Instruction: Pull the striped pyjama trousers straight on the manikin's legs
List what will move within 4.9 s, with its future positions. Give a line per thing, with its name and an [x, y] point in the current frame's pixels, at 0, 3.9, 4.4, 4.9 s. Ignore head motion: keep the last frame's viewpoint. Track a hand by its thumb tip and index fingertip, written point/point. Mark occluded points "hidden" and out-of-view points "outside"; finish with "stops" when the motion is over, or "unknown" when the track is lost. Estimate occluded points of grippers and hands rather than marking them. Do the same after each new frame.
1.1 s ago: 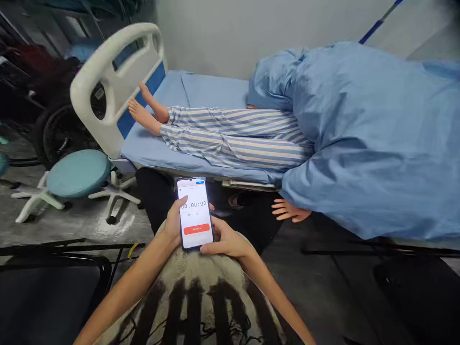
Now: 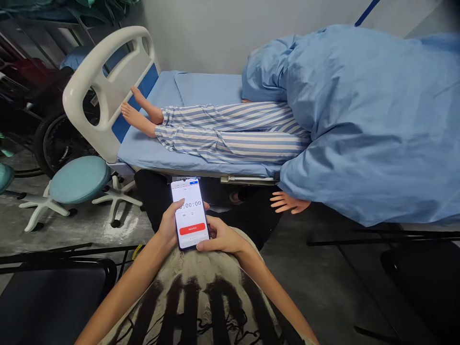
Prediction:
right hand: [199, 250]/[190, 226] [215, 185]/[217, 185] [211, 195]/[214, 201] [214, 195]/[216, 202]

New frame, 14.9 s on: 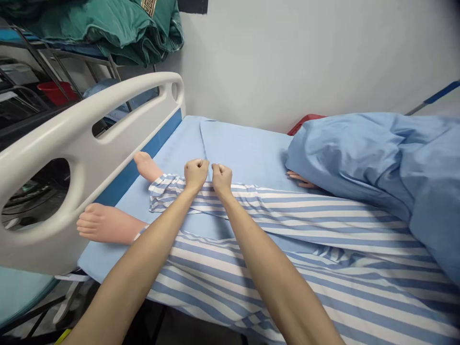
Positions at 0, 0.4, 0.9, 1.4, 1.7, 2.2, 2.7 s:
blue and white striped pyjama trousers: [277, 249] [286, 257] [285, 258] [281, 256] [278, 255] [285, 254] [292, 251]
left hand: [204, 166]/[200, 175] [215, 172]/[210, 180] [231, 174]/[228, 184] [252, 174]/[246, 186] [256, 175]/[251, 184] [268, 179]/[263, 190] [277, 177]/[272, 190]
right hand: [215, 166]/[219, 177] [231, 166]/[237, 177] [246, 173]/[254, 184] [259, 172]/[266, 184] [265, 176]/[271, 187] [278, 177]/[284, 188] [293, 180]/[299, 192]

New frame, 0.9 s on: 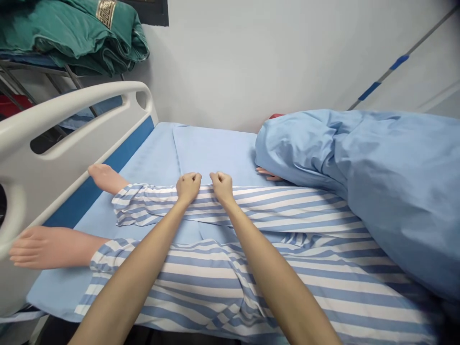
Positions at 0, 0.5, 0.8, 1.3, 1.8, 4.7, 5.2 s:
blue and white striped pyjama trousers: [248, 251] [242, 250] [241, 250] [248, 247] [252, 244] [237, 250] [237, 248]
left hand: [197, 177]/[194, 187] [214, 175]/[210, 187] [218, 175]/[214, 185] [230, 177]/[227, 189] [236, 175]/[234, 187] unknown
right hand: [209, 174]/[217, 184] [218, 172]/[225, 183] [227, 175]/[233, 185] [238, 175]/[244, 185] [252, 176]/[258, 187] [246, 180]/[249, 189] [246, 181]/[250, 190]

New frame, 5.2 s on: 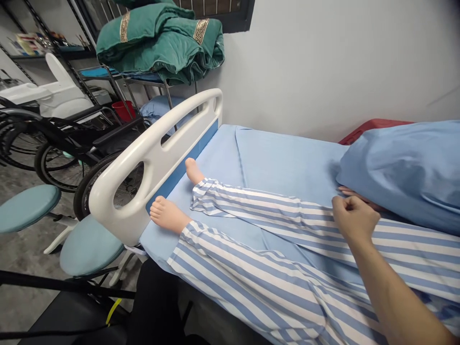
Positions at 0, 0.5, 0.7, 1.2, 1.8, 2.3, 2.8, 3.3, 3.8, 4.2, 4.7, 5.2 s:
blue and white striped pyjama trousers: [313, 268] [313, 266] [314, 259] [302, 256] [311, 261] [322, 267] [340, 274] [365, 283] [352, 283] [332, 272] [301, 260] [292, 253]
right hand: [339, 199]/[344, 210] [335, 201]/[342, 209] [333, 200]/[340, 209] [271, 187]/[279, 196] [267, 174]/[271, 186] [311, 185]/[315, 199] [370, 191]/[374, 208] [436, 205]/[442, 225] outside outside [380, 197]/[391, 211] [238, 177]/[243, 187]

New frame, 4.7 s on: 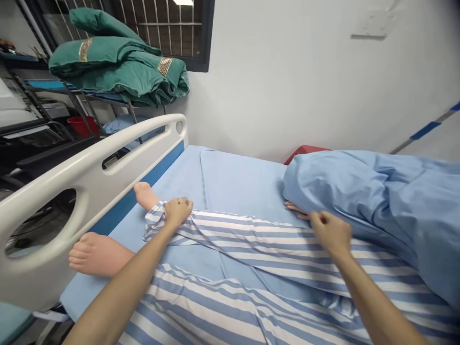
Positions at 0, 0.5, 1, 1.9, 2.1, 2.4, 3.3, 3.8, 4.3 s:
blue and white striped pyjama trousers: [255, 286] [244, 281] [251, 287] [270, 293] [270, 294] [267, 291] [286, 297] [290, 299] [298, 302]
left hand: [187, 201]/[186, 204] [188, 200]/[187, 205] [197, 194]/[201, 204] [228, 201]/[227, 212] [228, 203]/[225, 213] [245, 200]/[242, 212] [280, 207]/[279, 220] [289, 214]/[287, 225] [323, 218]/[324, 229]
right hand: [306, 212]/[314, 224] [193, 200]/[198, 210] [201, 195]/[206, 206] [236, 197]/[241, 208] [246, 205]/[252, 216] [256, 202]/[261, 214] [293, 207]/[295, 220] [308, 216]/[316, 230] [336, 214]/[337, 226]

